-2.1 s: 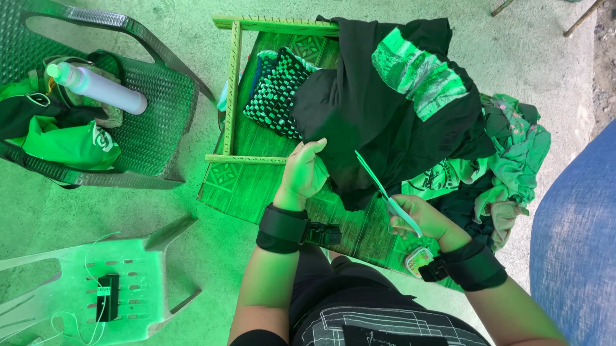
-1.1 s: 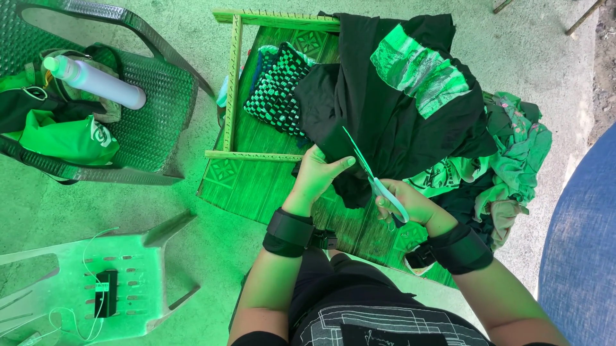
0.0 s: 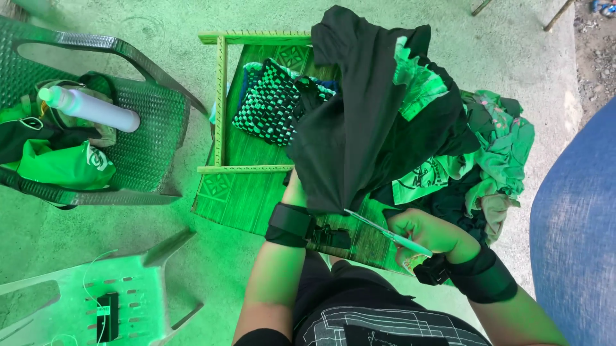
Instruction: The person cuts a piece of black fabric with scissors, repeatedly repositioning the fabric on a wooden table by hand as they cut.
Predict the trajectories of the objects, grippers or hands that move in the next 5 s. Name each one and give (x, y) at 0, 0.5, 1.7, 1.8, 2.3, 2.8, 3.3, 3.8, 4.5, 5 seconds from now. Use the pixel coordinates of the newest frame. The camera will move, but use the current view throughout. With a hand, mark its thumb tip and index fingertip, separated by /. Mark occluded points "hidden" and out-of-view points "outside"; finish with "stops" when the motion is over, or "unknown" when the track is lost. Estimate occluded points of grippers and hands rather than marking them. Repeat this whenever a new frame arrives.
scissors with pale handles: (389, 234) (396, 216) (387, 202) (384, 199) (376, 197) (379, 195) (374, 193) (379, 205) (378, 199) (372, 190)
black printed T-shirt fabric: (373, 108) (365, 102) (384, 113) (384, 114) (381, 111) (383, 112) stops
left hand: (308, 141)/(333, 133) (256, 120)/(291, 99) (334, 156)/(341, 167) (336, 157)/(347, 166) (338, 164)/(343, 154) (351, 175)/(350, 160) (357, 183)/(355, 168) (307, 145)/(330, 145) (344, 170)/(345, 150) (343, 176)/(338, 147)
right hand: (395, 260)/(404, 243) (400, 247)/(409, 236) (391, 225)/(390, 219) (388, 221)/(383, 215) (382, 220)/(378, 215) (383, 217)/(378, 213) (378, 214)/(373, 212) (381, 229)/(383, 224) (379, 219)/(378, 218) (380, 210)/(370, 209)

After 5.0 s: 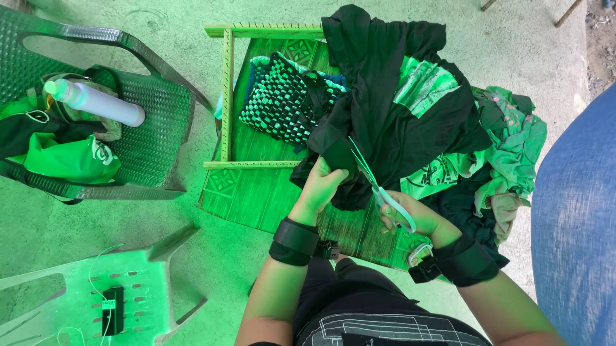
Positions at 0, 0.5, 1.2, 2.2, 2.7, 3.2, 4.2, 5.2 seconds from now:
scissors with pale handles: (376, 187) (370, 179) (385, 200) (382, 193) (382, 197) (382, 192) (372, 101) (532, 26)
black printed T-shirt fabric: (392, 111) (392, 112) (389, 111) (393, 111) (393, 111) (394, 106) (367, 152) (380, 126)
left hand: (346, 173)/(342, 144) (350, 184)/(351, 152) (324, 146)/(340, 143) (335, 159)/(355, 156) (345, 165)/(359, 156) (337, 162)/(355, 161) (285, 145)/(297, 130) (282, 163)/(304, 151)
right hand: (384, 208)/(373, 207) (380, 196)/(371, 201) (385, 224)/(393, 220) (386, 221)/(376, 215) (387, 217)/(380, 214) (384, 220)/(383, 214) (359, 127)/(372, 119) (493, 44)/(513, 34)

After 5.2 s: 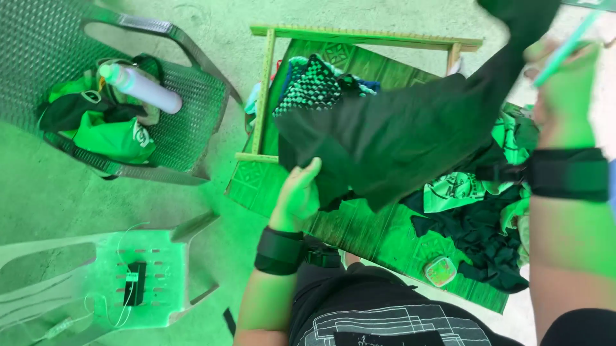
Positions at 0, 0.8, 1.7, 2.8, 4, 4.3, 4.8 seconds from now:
scissors with pale handles: (570, 43) (395, 217) (386, 211) (382, 198) (419, 227) (404, 207) (380, 202)
black printed T-shirt fabric: (404, 130) (412, 140) (404, 135) (406, 136) (409, 139) (406, 133) (405, 136)
left hand: (306, 156)/(327, 147) (347, 165)/(348, 149) (335, 157)/(348, 164) (344, 165)/(345, 155) (339, 160)/(334, 167) (322, 156)/(332, 146) (320, 159)/(332, 146)
right hand: (527, 58)/(549, 50) (402, 235)/(399, 235) (397, 232)/(394, 231) (390, 217)/(384, 217) (429, 252)/(425, 241) (412, 233)/(406, 225) (388, 218)/(385, 220)

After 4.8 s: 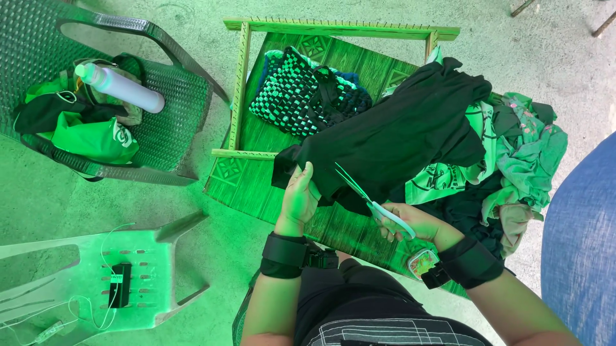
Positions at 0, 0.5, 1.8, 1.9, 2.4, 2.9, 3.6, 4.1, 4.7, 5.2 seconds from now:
scissors with pale handles: (372, 204) (373, 198) (392, 206) (395, 213) (400, 200) (400, 204) (398, 205) (390, 198) (386, 190) (392, 204)
black printed T-shirt fabric: (393, 137) (389, 138) (402, 138) (402, 139) (410, 133) (410, 135) (409, 135) stops
left hand: (309, 163)/(321, 150) (320, 172)/(332, 163) (326, 162)/(337, 168) (329, 156)/(336, 163) (339, 152)/(348, 166) (356, 162)/(358, 156) (351, 158)/(363, 150) (351, 175)/(356, 160) (357, 183)/(366, 164) (314, 147)/(330, 161)
right hand: (380, 220)/(377, 221) (384, 216)/(375, 215) (394, 231)/(396, 227) (398, 236)/(399, 229) (403, 227)/(406, 222) (402, 227)/(404, 221) (400, 226)/(397, 222) (397, 222)/(391, 219) (389, 213)/(389, 213) (396, 227)/(399, 224)

